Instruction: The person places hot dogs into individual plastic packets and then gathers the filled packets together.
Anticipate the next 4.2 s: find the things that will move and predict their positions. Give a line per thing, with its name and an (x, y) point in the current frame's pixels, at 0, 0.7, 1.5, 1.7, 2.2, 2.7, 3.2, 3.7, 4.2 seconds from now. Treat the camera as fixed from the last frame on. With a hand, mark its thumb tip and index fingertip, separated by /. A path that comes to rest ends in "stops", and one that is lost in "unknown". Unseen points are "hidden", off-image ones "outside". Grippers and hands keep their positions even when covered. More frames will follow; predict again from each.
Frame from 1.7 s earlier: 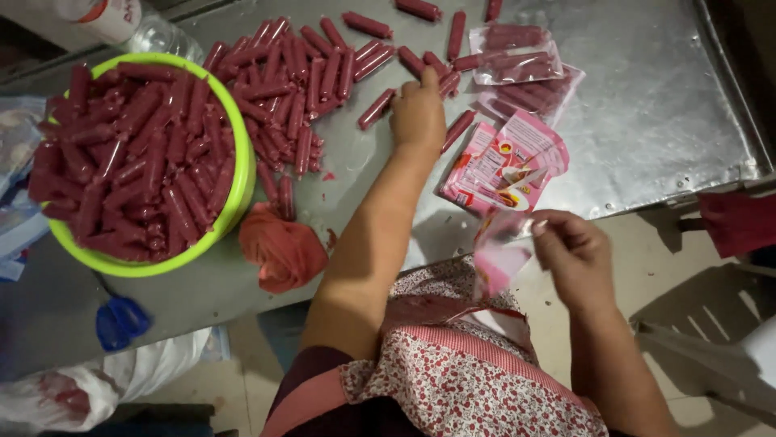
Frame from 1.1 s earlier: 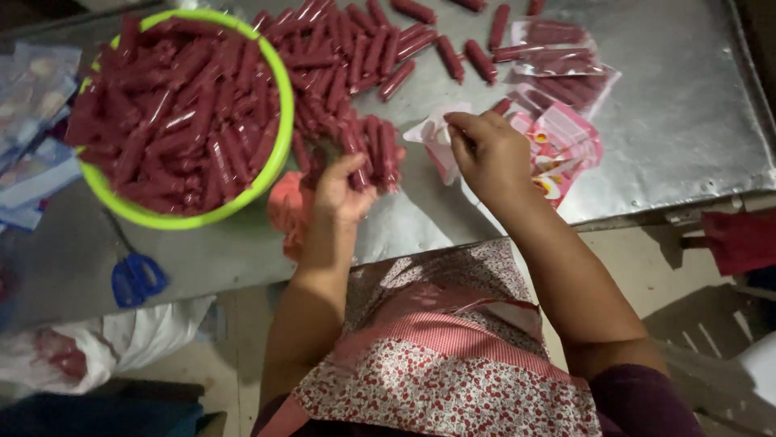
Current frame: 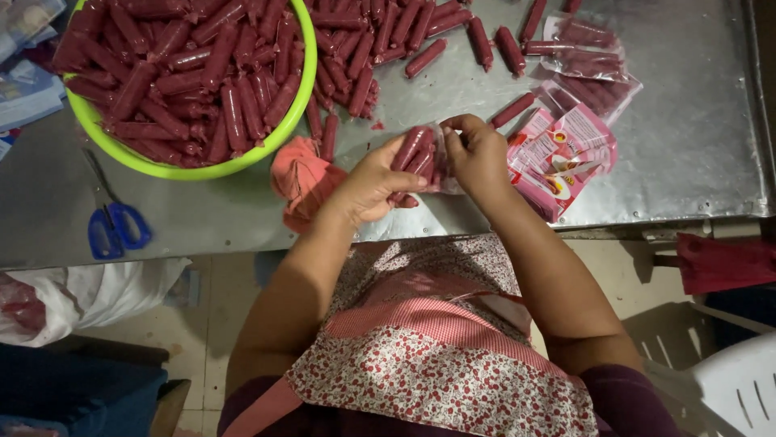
pink plastic packet: (441, 158) (441, 154) (435, 141) (442, 146) (434, 150) (421, 157) (414, 156) (424, 160) (430, 163)
bunch of red hot dogs: (415, 158) (437, 135) (437, 152) (443, 156) (434, 144) (425, 155) (414, 154) (425, 157) (431, 161)
left hand: (423, 186)/(421, 137) (436, 148)/(435, 122) (414, 135)/(434, 110) (421, 131)/(441, 100) (405, 141)/(414, 95) (392, 128)/(409, 98) (393, 117)/(405, 93) (402, 123)/(405, 98) (398, 132)/(406, 110)
right hand: (448, 130)/(442, 124) (458, 128)/(450, 125) (472, 152)/(496, 97) (462, 169)/(457, 119) (445, 139)/(443, 130) (476, 135)/(432, 125) (436, 162)/(423, 141) (450, 152)/(434, 133) (453, 155)/(441, 143)

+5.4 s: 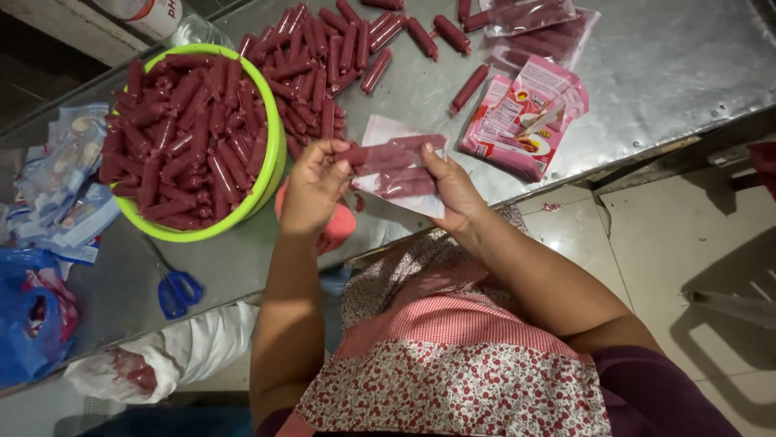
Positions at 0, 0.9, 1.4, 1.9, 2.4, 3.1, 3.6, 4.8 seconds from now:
pink plastic packet: (400, 166) (396, 169) (397, 171) (406, 165) (368, 73) (575, 11) (608, 6) (608, 6)
pink plastic packet: hidden hidden hidden hidden hidden (533, 130) (522, 122) (443, 133)
bunch of red hot dogs: (398, 166) (396, 170) (398, 172) (406, 166) (368, 73) (577, 10) (608, 6) (608, 6)
left hand: (344, 164)/(342, 146) (373, 180)/(375, 163) (376, 171)/(360, 148) (396, 147)/(396, 151) (375, 84)/(373, 87) (545, 8)/outside (534, 71)/(522, 60) (422, 119)/(424, 111)
right hand: (426, 142)/(411, 147) (406, 160)/(394, 160) (422, 146)/(401, 151) (430, 141)/(404, 145) (444, 138)/(395, 144) (420, 194)/(417, 199) (393, 238)/(392, 240) (472, 129)/(475, 94)

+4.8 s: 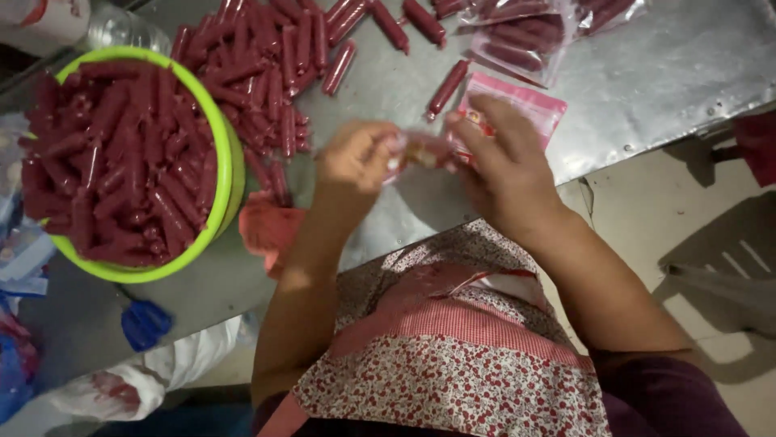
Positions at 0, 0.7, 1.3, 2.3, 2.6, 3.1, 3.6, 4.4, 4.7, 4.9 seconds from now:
pink plastic packet: (418, 152) (431, 199) (478, 189) (519, 186) (570, 180) (608, 147) (457, 102) (365, 135) (385, 131) (386, 127)
bunch of red hot dogs: hidden hidden (344, 23) (342, 19) outside (402, 9) (345, 113) (334, 192) (333, 183) (339, 169)
left hand: (394, 144)/(396, 135) (420, 198)/(409, 185) (339, 72)/outside (349, 40)/outside (394, 4)/outside (387, 46)/(392, 9) (348, 109)/(343, 73) (336, 154)/(355, 150) (335, 147)/(350, 153) (340, 149)/(354, 137)
right hand: (451, 155)/(453, 121) (425, 176)/(428, 188) (515, 161)/(517, 147) (554, 161)/(562, 151) (607, 155)/(619, 145) (651, 130)/(674, 126) (464, 69)/(451, 46) (355, 125)/(345, 125) (367, 107)/(362, 112) (368, 100)/(362, 104)

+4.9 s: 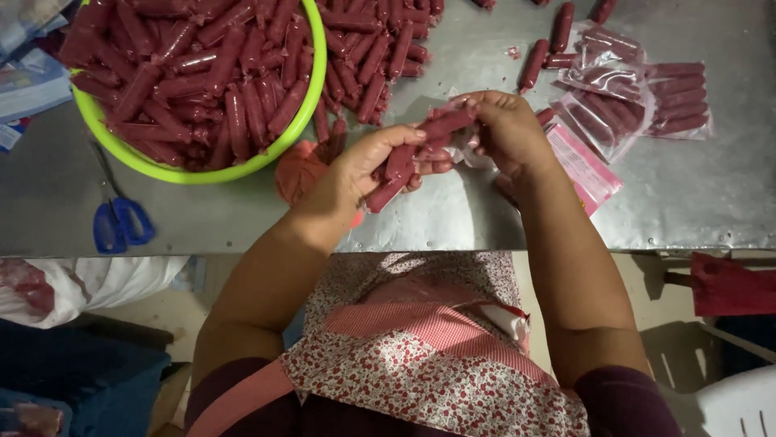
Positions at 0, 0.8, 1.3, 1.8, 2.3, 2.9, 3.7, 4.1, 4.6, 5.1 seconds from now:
pink plastic packet: (463, 134) (451, 121) (462, 125) (478, 132) (474, 133) (471, 130) (459, 135) (443, 155) (441, 151) (442, 162)
bunch of red hot dogs: (415, 152) (423, 177) (416, 160) (438, 159) (476, 128) (477, 134) (459, 142) (444, 155) (438, 147) (439, 157)
left hand: (430, 134)/(440, 129) (443, 143)/(449, 129) (430, 120)/(435, 125) (478, 123)/(488, 121) (425, 60)/(430, 34) (405, 79)/(410, 63) (444, 153)/(451, 113) (422, 195)/(444, 138) (432, 172)/(441, 117) (396, 150)/(420, 112)
right hand: (466, 102)/(457, 103) (446, 132)/(447, 116) (475, 99)/(465, 99) (491, 98)/(479, 95) (503, 96)/(492, 98) (498, 93)/(487, 96) (517, 121)/(471, 138) (474, 176)/(456, 145) (439, 160)/(440, 142) (441, 164)/(446, 145)

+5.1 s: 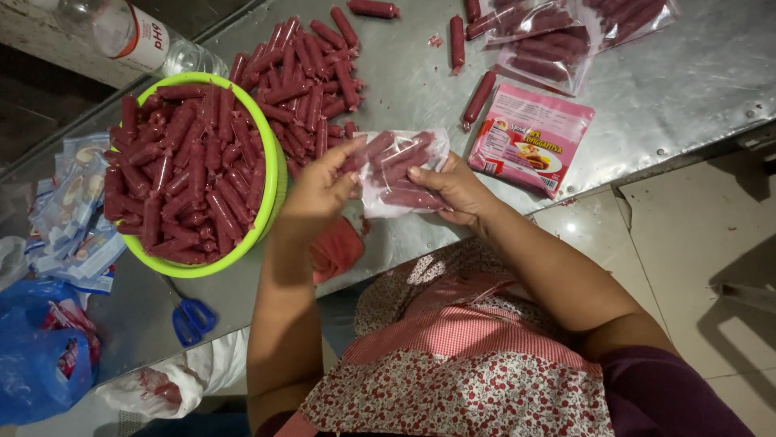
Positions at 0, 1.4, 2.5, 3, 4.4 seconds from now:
pink plastic packet: (403, 174) (423, 169) (576, 14) stops
bunch of red hot dogs: (400, 170) (423, 170) (579, 14) stops
left hand: (358, 181)/(364, 141) (418, 129)/(415, 128) (512, 113)/(479, 116) (499, 132)/(477, 130) (495, 142)/(481, 136)
right hand: (407, 174)/(407, 155) (473, 143)/(406, 143) (414, 261)/(398, 243) (546, 149)/(575, 114) (575, 98)/(580, 106)

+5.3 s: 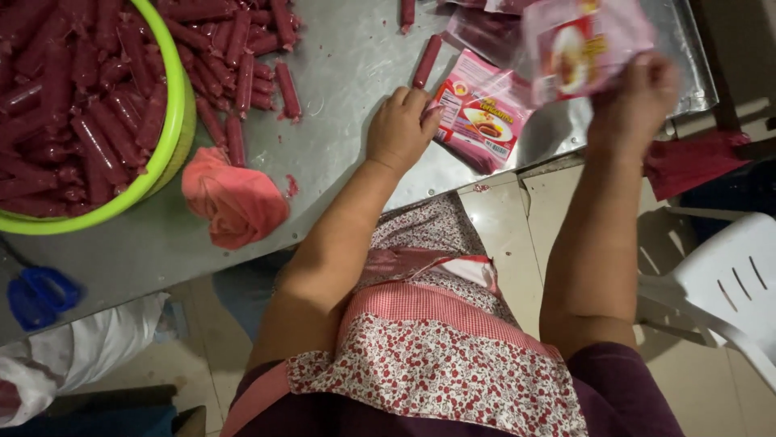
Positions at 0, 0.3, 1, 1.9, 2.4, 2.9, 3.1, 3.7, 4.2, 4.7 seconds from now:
pink plastic packet: (584, 46) (546, 45) (397, 154) (483, 160) (492, 162) (498, 164) (494, 161) (483, 169) stops
bunch of red hot dogs: hidden hidden (281, 86) (265, 67) (263, 28) outside (275, 8) (280, 13) outside (296, 4)
left hand: (436, 112)/(426, 103) (432, 102)/(425, 89) (376, 149)/(356, 121) (313, 97)/(287, 74) (280, 56)/(270, 39) (278, 23)/(267, 5) (259, 41)/(272, 3) (264, 42)/(275, 9) (262, 15)/outside (276, 21)/(299, 2)
right hand: (631, 56)/(635, 62) (569, 82)/(595, 75) (410, 156)/(416, 151) (519, 125)/(521, 122) (532, 132)/(532, 130) (538, 138)/(538, 136) (532, 137)/(532, 135) (521, 144)/(519, 141) (512, 148)/(510, 145) (513, 146)/(511, 143)

